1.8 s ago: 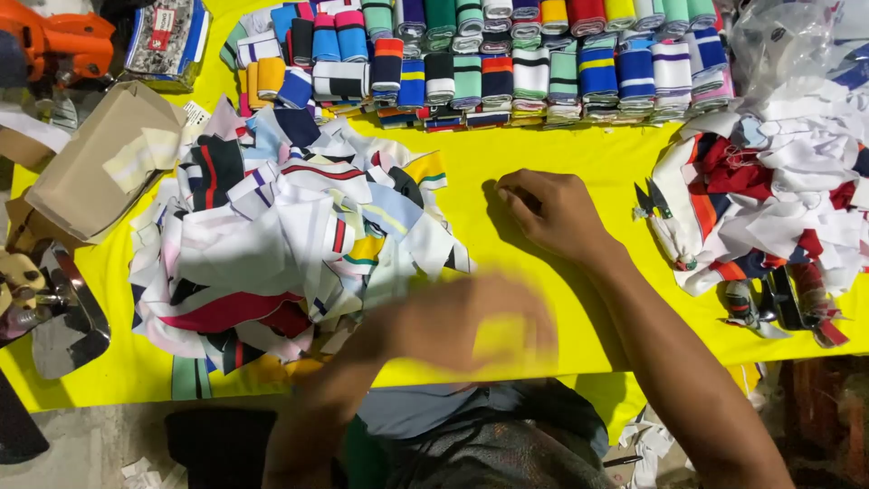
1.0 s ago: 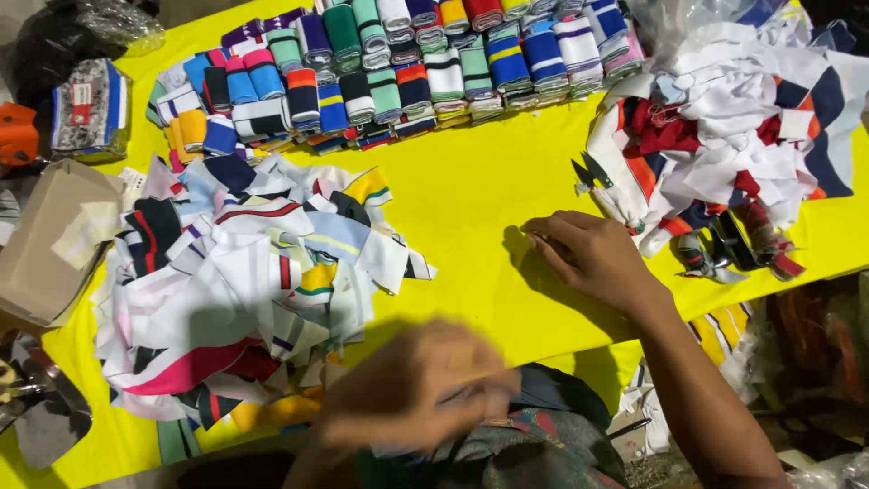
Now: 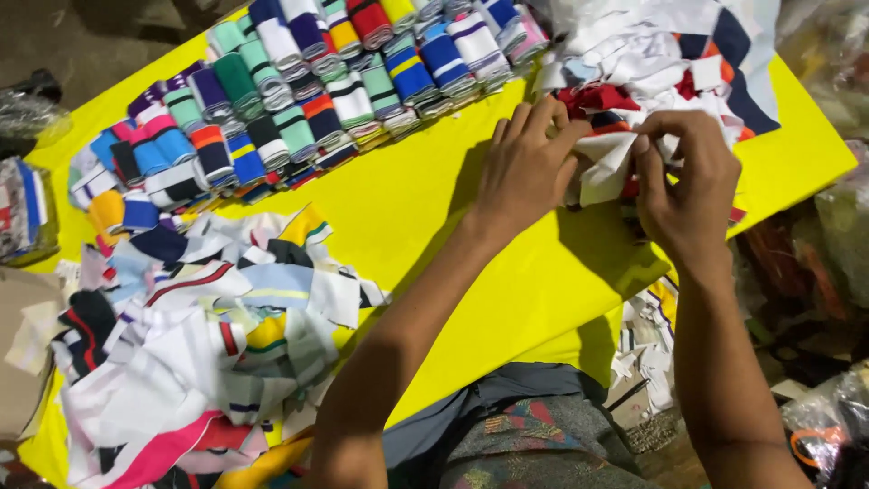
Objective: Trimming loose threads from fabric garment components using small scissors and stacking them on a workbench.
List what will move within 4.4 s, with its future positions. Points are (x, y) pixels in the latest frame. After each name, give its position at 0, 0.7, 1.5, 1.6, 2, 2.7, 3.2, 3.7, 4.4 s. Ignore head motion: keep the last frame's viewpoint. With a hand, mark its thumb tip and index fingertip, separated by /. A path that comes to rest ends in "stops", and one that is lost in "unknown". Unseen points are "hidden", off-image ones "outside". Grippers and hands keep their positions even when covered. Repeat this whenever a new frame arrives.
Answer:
navy, orange and white striped fabric piece: (607, 156) (619, 102) (622, 77) (611, 86) (668, 88) (574, 113) (293, 310) (231, 348) (316, 308)
left hand: (573, 157)/(584, 128) (568, 71)/(591, 46) outside unknown
right hand: (651, 138)/(645, 132) (642, 104)/(641, 78) (694, 85)/(688, 38) (686, 94)/(657, 103) outside/(853, 21) (618, 140)/(690, 1) (380, 274)/(316, 274) (413, 261)/(400, 238) (385, 231)/(374, 222)

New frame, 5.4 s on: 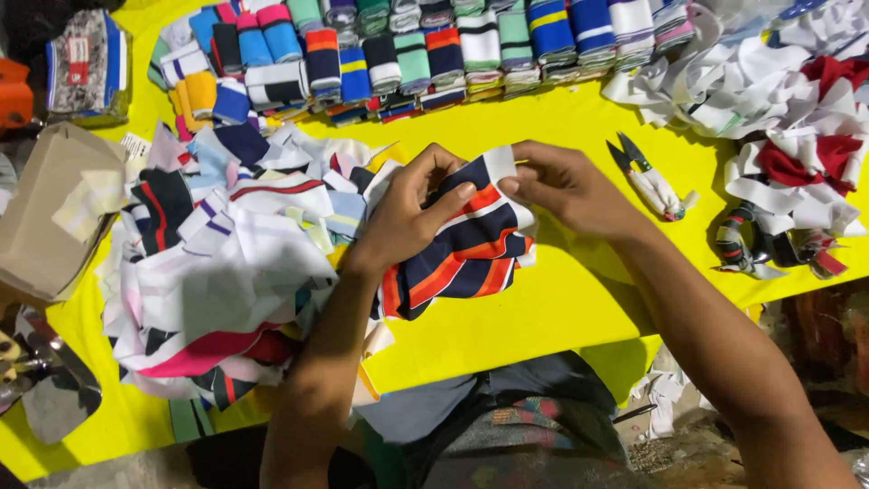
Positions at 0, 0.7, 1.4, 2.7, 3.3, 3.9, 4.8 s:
small thread snips with white wrapped handle: (652, 183) (652, 183) (633, 190) (542, 191) (536, 179) (528, 174) (539, 180)
left hand: (474, 184)/(461, 183) (458, 185)/(493, 181) (490, 199)/(492, 191) (465, 199)/(477, 186) (462, 174)/(464, 156) (462, 178)/(468, 169) (480, 206)/(485, 174)
right hand: (505, 186)/(478, 169) (512, 167)/(486, 157) (621, 199)/(613, 161) (524, 181)/(506, 191) (525, 172)/(502, 183) (515, 180)/(497, 182) (523, 196)/(519, 198)

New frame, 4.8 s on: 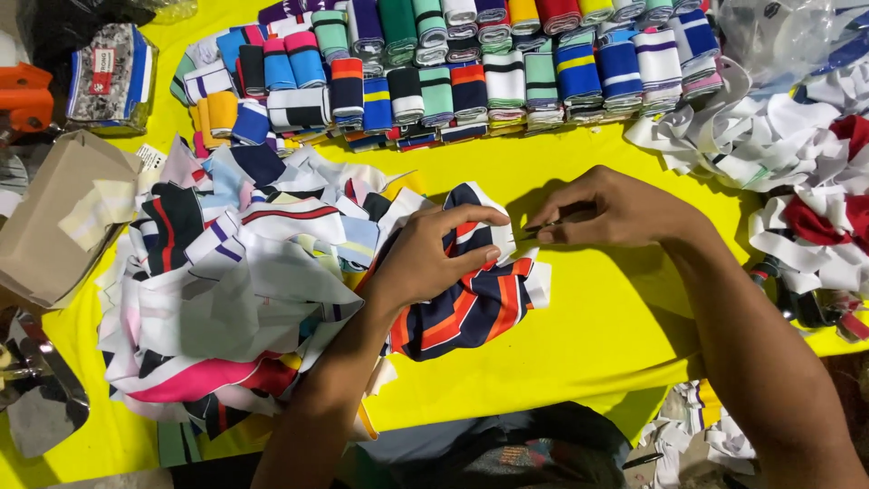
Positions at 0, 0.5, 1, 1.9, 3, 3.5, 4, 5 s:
small thread snips with white wrapped handle: (559, 227) (546, 218) (541, 217) stops
left hand: (497, 248)/(504, 215) (497, 256)/(510, 210) (495, 255)/(511, 211) (497, 258)/(517, 209) (500, 261)/(518, 209) (505, 262)/(523, 204) stops
right hand: (542, 240)/(537, 242) (537, 227)/(528, 230) (531, 223)/(526, 225) (526, 226)/(523, 228) (527, 229)/(522, 228) (527, 231)/(522, 231) (520, 232)/(515, 232) (520, 231)/(517, 231)

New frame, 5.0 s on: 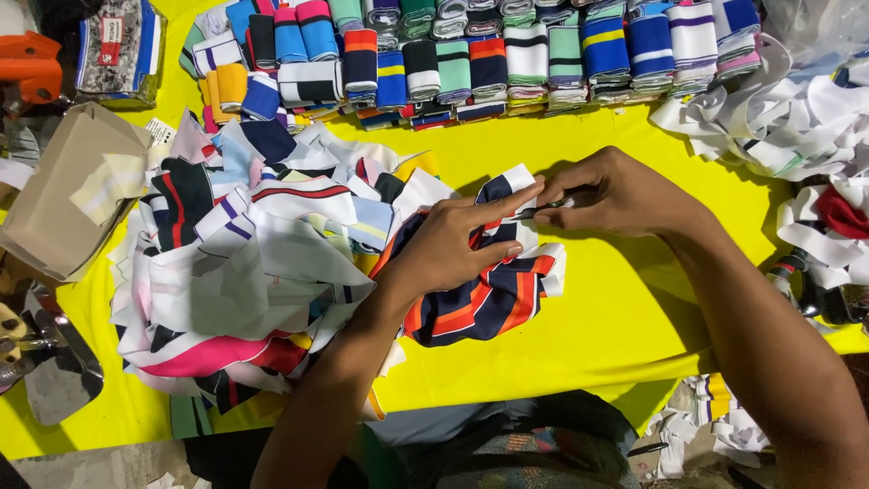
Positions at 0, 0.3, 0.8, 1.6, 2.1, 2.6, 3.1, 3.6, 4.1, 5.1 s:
navy, orange and white striped fabric piece: (481, 280) (480, 278) (481, 280) (481, 278) (479, 280) (480, 280) (484, 276) (475, 254) stops
small thread snips with white wrapped handle: (557, 205) (555, 204) (558, 204) (555, 204) (554, 206) (555, 208) (567, 172) (604, 162) (588, 162) (552, 169)
left hand: (519, 247)/(542, 185) (518, 247)/(541, 186) (519, 249)/(541, 188) (518, 247)/(540, 184) (518, 246)/(541, 183) (518, 247)/(534, 183) (513, 224)/(510, 150) (492, 209)/(476, 216) (466, 186)/(502, 177) (509, 216)/(514, 202)
right hand: (536, 215)/(533, 216) (535, 217)/(532, 217) (542, 217)/(539, 216) (535, 218)/(532, 219) (536, 218)/(537, 218) (545, 219)/(540, 213) (526, 200)/(525, 184) (562, 185)/(560, 169) (554, 181)/(547, 172) (545, 179)/(532, 169)

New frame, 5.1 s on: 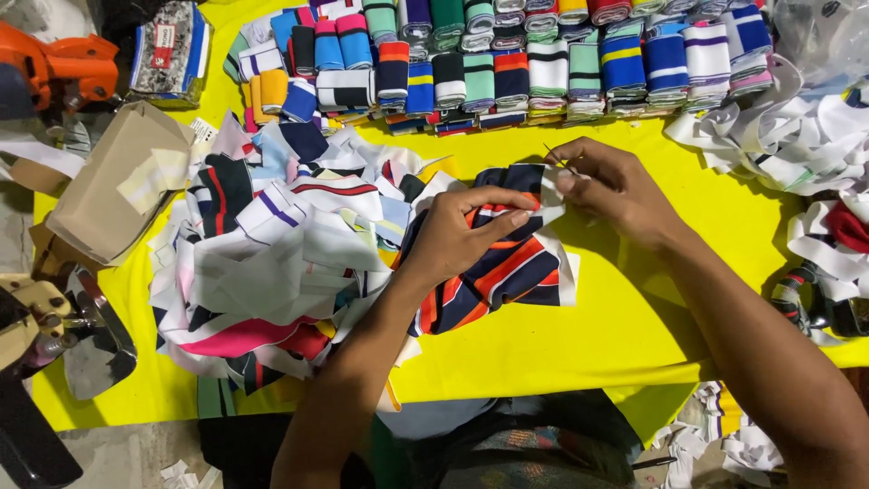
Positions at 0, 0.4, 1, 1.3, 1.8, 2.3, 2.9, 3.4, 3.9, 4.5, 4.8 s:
small thread snips with white wrapped handle: (570, 173) (582, 180) (569, 207) (572, 202) (568, 203) stops
right hand: (563, 182)/(551, 172) (575, 193)/(560, 184) (566, 216)/(552, 206) (565, 207)/(550, 196) (555, 206)/(542, 199) (554, 203)/(543, 200) (554, 204)/(542, 199) (553, 203)/(540, 198) (550, 207)/(536, 199) (549, 208)/(535, 199) (545, 212)/(534, 203)

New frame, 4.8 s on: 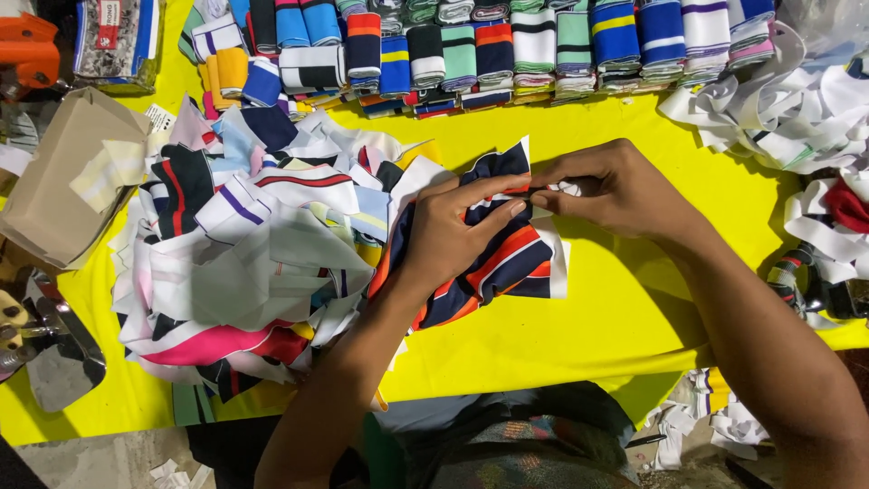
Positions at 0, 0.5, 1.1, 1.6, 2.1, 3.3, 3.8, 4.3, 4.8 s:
small thread snips with white wrapped handle: (554, 190) (553, 191) (557, 186) (574, 177) (585, 161) (585, 142) (558, 174) (555, 191) (562, 185)
left hand: (517, 203)/(526, 178) (517, 203)/(526, 178) (518, 201)/(527, 173) (515, 201)/(505, 132) (479, 182)/(469, 177) (518, 207)/(523, 197) (518, 201)/(519, 187) (517, 204)/(521, 184) (515, 202)/(519, 180)
right hand: (534, 201)/(522, 191) (531, 200)/(520, 191) (549, 201)/(534, 186) (542, 197)/(534, 168) (552, 182)/(555, 168) (562, 157)/(564, 136) (568, 175)/(549, 178) (552, 201)/(541, 195) (561, 196)/(547, 186)

